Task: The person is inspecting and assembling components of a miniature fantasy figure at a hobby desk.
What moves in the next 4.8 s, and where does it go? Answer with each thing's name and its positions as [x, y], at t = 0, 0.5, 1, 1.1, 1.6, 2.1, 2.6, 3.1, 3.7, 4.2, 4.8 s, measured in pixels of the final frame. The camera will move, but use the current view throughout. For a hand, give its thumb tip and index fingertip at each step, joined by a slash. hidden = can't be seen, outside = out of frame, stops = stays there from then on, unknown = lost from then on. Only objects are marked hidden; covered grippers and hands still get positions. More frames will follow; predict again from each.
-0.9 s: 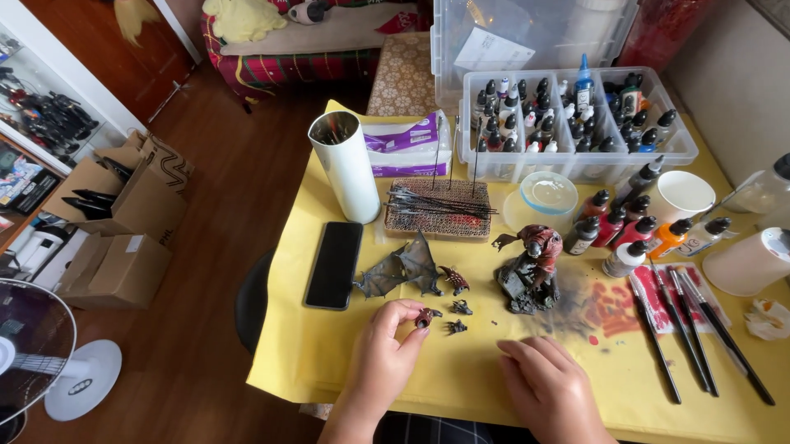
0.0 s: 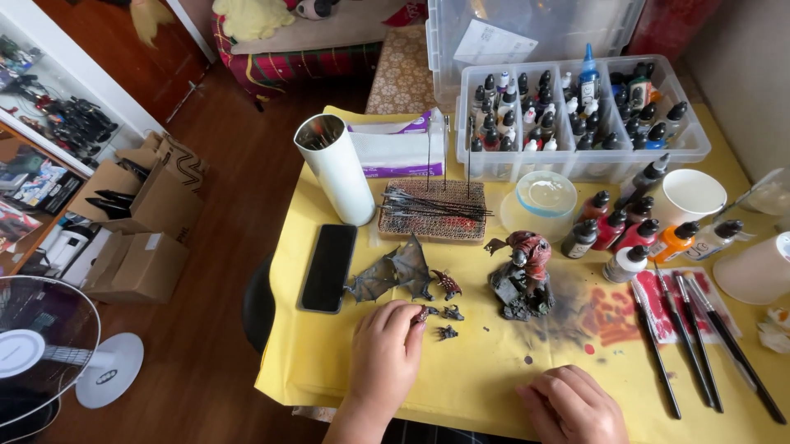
red fantasy figure on dark rocky base: [522, 275] [522, 275] [522, 275] [522, 275] [522, 275] [522, 275] [522, 275] [522, 275] [522, 279] [525, 278] [527, 259]
left hand: [417, 323]/[420, 311] [413, 318]/[411, 318] [408, 322]/[400, 343] [399, 332]/[400, 340] [409, 320]/[416, 323] [480, 296]/[478, 275] [500, 280]/[493, 277] [496, 279]/[476, 293] [500, 278]/[489, 286] [497, 279]/[482, 289] [501, 264]/[477, 277]
right hand: [520, 382]/[534, 390] [531, 371]/[540, 383] [541, 357]/[555, 389] [547, 354]/[550, 384] [544, 365]/[542, 380] [528, 383]/[537, 386] [530, 383]/[536, 385] [530, 384]/[536, 385] [540, 368]/[550, 350] [531, 356]/[548, 329] [546, 339]/[560, 317]

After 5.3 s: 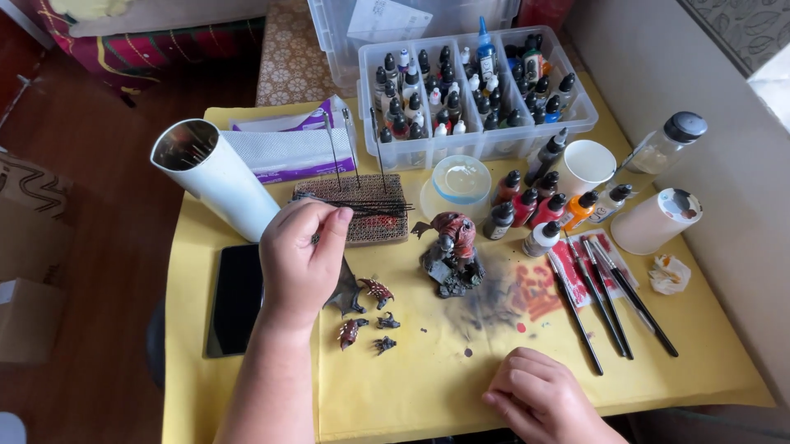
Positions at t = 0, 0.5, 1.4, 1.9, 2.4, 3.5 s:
left hand: [343, 207]/[336, 231] [244, 215]/[264, 206] [173, 263]/[177, 254] [255, 363]/[220, 309] [230, 321]/[230, 292] [241, 300]/[255, 258]
right hand: [483, 394]/[497, 396] [471, 351]/[483, 359] [475, 357]/[484, 358] [471, 365]/[477, 360] [477, 368]/[483, 365] [479, 370]/[483, 365]

